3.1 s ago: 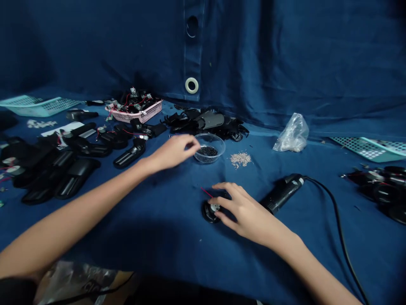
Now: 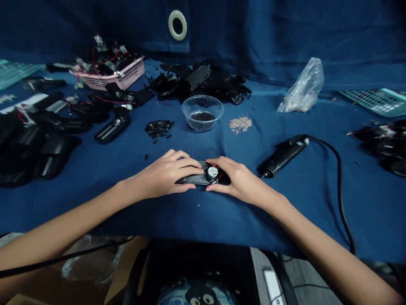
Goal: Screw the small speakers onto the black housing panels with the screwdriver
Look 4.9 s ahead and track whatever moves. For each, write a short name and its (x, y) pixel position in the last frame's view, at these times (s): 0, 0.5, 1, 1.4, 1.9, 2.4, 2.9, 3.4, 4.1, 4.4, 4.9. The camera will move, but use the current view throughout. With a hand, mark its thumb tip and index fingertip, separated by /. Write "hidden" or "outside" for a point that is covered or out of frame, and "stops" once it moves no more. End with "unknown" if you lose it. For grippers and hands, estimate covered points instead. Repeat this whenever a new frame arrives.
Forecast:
round black speaker with red wires: (213, 174) (215, 176) (199, 170) (196, 174) stops
black oval housing panel: (193, 175) (203, 182) (217, 183) (217, 177) stops
black corded electric screwdriver: (284, 156) (284, 156) (289, 150) (293, 141) (287, 128) (270, 135) (268, 136) (262, 138) (257, 140) (255, 140) (374, 95)
tiny black screw: hidden hidden hidden hidden hidden hidden hidden (227, 149) (220, 147) (218, 145) (250, 145)
left hand: (193, 186)/(203, 172) (218, 177)/(224, 169) (207, 164)/(192, 153) (205, 185)/(208, 164) (207, 144)/(205, 129) (201, 124)/(201, 124) (209, 109)/(207, 113) (224, 150)/(224, 153) (217, 151)/(215, 152) (215, 149)/(214, 149) (203, 193)/(208, 161)
right hand: (208, 190)/(205, 163) (263, 138)/(294, 125) (284, 134)/(290, 138) (297, 126)/(297, 131) (295, 109)/(285, 124) (281, 120)/(271, 132) (279, 120)/(270, 133) (271, 122)/(263, 135) (265, 124)/(258, 136) (261, 125)/(254, 139) (346, 88)/(333, 97)

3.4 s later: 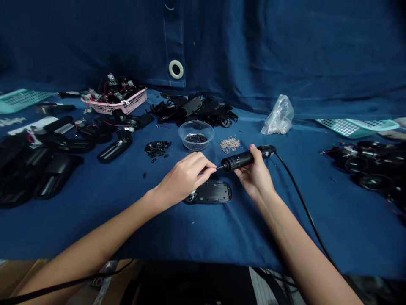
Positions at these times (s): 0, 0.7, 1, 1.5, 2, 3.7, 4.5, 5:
round black speaker with red wires: (192, 196) (192, 196) (192, 196) (190, 191) (200, 186) stops
black oval housing panel: (210, 192) (210, 192) (210, 192) (209, 192) (218, 185) (214, 190) stops
black corded electric screwdriver: (246, 158) (242, 160) (240, 160) (308, 133) (281, 116) hidden hidden (240, 127)
tiny black screw: (216, 169) (210, 167) (208, 165) (234, 165) hidden hidden hidden hidden
left hand: (213, 169)/(213, 172) (207, 170)/(206, 171) (206, 169)/(206, 168) (196, 209)/(201, 179) (207, 199)/(208, 176) stops
right hand: (251, 145)/(246, 156) (247, 147)/(243, 157) (244, 148)/(240, 159) (293, 127)/(287, 131) (279, 114)/(255, 122) unknown

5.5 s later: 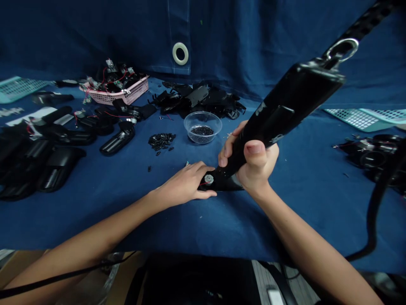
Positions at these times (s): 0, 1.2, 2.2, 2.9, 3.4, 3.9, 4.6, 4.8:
round black speaker with red wires: (209, 180) (209, 180) (207, 181) (207, 180) (207, 181) (208, 180) (204, 164) (200, 170)
black oval housing panel: (225, 183) (224, 184) (227, 185) (227, 184) (225, 187) (225, 186) (229, 165) (225, 155)
black corded electric screwdriver: (277, 117) (258, 120) (281, 117) (271, 117) (266, 119) (261, 121) (260, 150) (254, 162)
left hand: (217, 194)/(215, 172) (216, 194)/(214, 170) (210, 194)/(218, 172) (210, 194)/(216, 172) (210, 193)/(216, 174) (210, 193)/(215, 174) (209, 173)/(205, 145) (196, 156)/(206, 155)
right hand: (245, 141)/(235, 137) (226, 147)/(222, 144) (260, 129)/(242, 133) (248, 131)/(231, 134) unknown

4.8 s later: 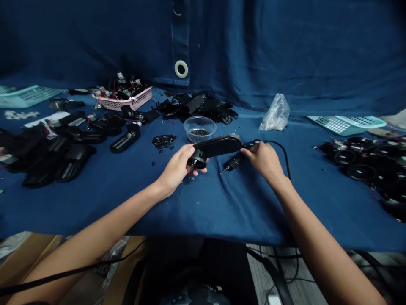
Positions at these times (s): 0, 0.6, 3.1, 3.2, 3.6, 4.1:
round black speaker with red wires: (197, 159) (205, 175) hidden hidden hidden hidden
black oval housing panel: (217, 147) (224, 159) hidden hidden hidden hidden
left hand: (195, 147)/(202, 148) (209, 162)/(213, 159) (152, 178)/(157, 175) (155, 178)/(160, 173) (152, 174)/(156, 172) (174, 173)/(179, 171)
right hand: (241, 149)/(249, 150) (240, 151)/(240, 160) unknown

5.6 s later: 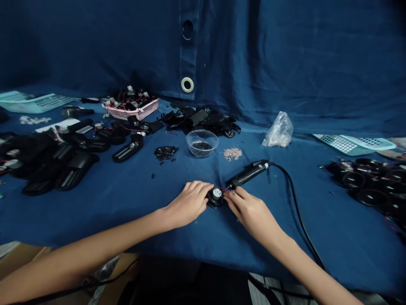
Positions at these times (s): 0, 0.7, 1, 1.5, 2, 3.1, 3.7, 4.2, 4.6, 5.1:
black corded electric screwdriver: (247, 174) (247, 174) (247, 174) (247, 174) (247, 174) (247, 174) (247, 174) (247, 174) (250, 172) (270, 158)
round black speaker with red wires: (216, 197) (213, 182) (213, 184) (209, 184) (206, 191) (205, 189) (205, 189) (204, 190) (195, 194) (196, 194)
black oval housing panel: hidden (202, 115) (202, 114) (180, 149) (169, 193) (191, 189) (191, 190) (191, 205) (211, 193) (214, 195)
left hand: (207, 200)/(216, 187) (203, 123)/(202, 114) (208, 117)/(203, 108) (179, 150)/(172, 143) (173, 203)/(177, 190) (194, 202)/(197, 195) (194, 202)/(195, 196) (206, 192)/(205, 186) (207, 193)/(191, 182) (202, 209)/(209, 185)
right hand: (228, 200)/(226, 199) (216, 196)/(208, 174) (218, 187)/(210, 185) (215, 194)/(211, 186) (207, 193)/(206, 189) (205, 195)/(203, 186) (200, 205)/(199, 181) (240, 162)/(255, 157) (242, 168)/(258, 163) (278, 145)/(273, 153)

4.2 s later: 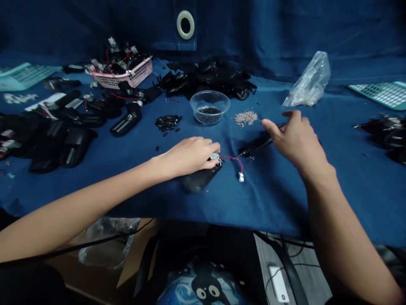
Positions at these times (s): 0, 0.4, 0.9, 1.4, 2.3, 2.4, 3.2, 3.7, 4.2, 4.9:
black corded electric screwdriver: (264, 140) (268, 137) (301, 115) (281, 112) (287, 127) (293, 123) (289, 113) (273, 118) (265, 122) (260, 123)
round black speaker with red wires: (215, 159) (205, 164) stops
black oval housing panel: (201, 176) (223, 163) (226, 164) (226, 162) (227, 165) stops
tiny black screw: hidden hidden hidden hidden hidden hidden hidden (247, 113) (240, 116) (235, 120)
left hand: (217, 162)/(215, 156) (218, 163)/(200, 152) (214, 179)/(220, 154) (218, 174)/(219, 151) (217, 176)/(221, 157) (221, 135)/(219, 128) (213, 108)/(212, 111) (244, 114)/(244, 117) (237, 116)/(234, 117) (233, 119)/(226, 120)
right hand: (258, 125)/(277, 117) (258, 133)/(278, 127) (316, 95)/(306, 108) (288, 96)/(280, 111) (279, 121)/(276, 129) (292, 115)/(288, 121) (296, 103)/(289, 112) (283, 106)/(271, 112) (272, 110)/(261, 115) (269, 112)/(258, 120)

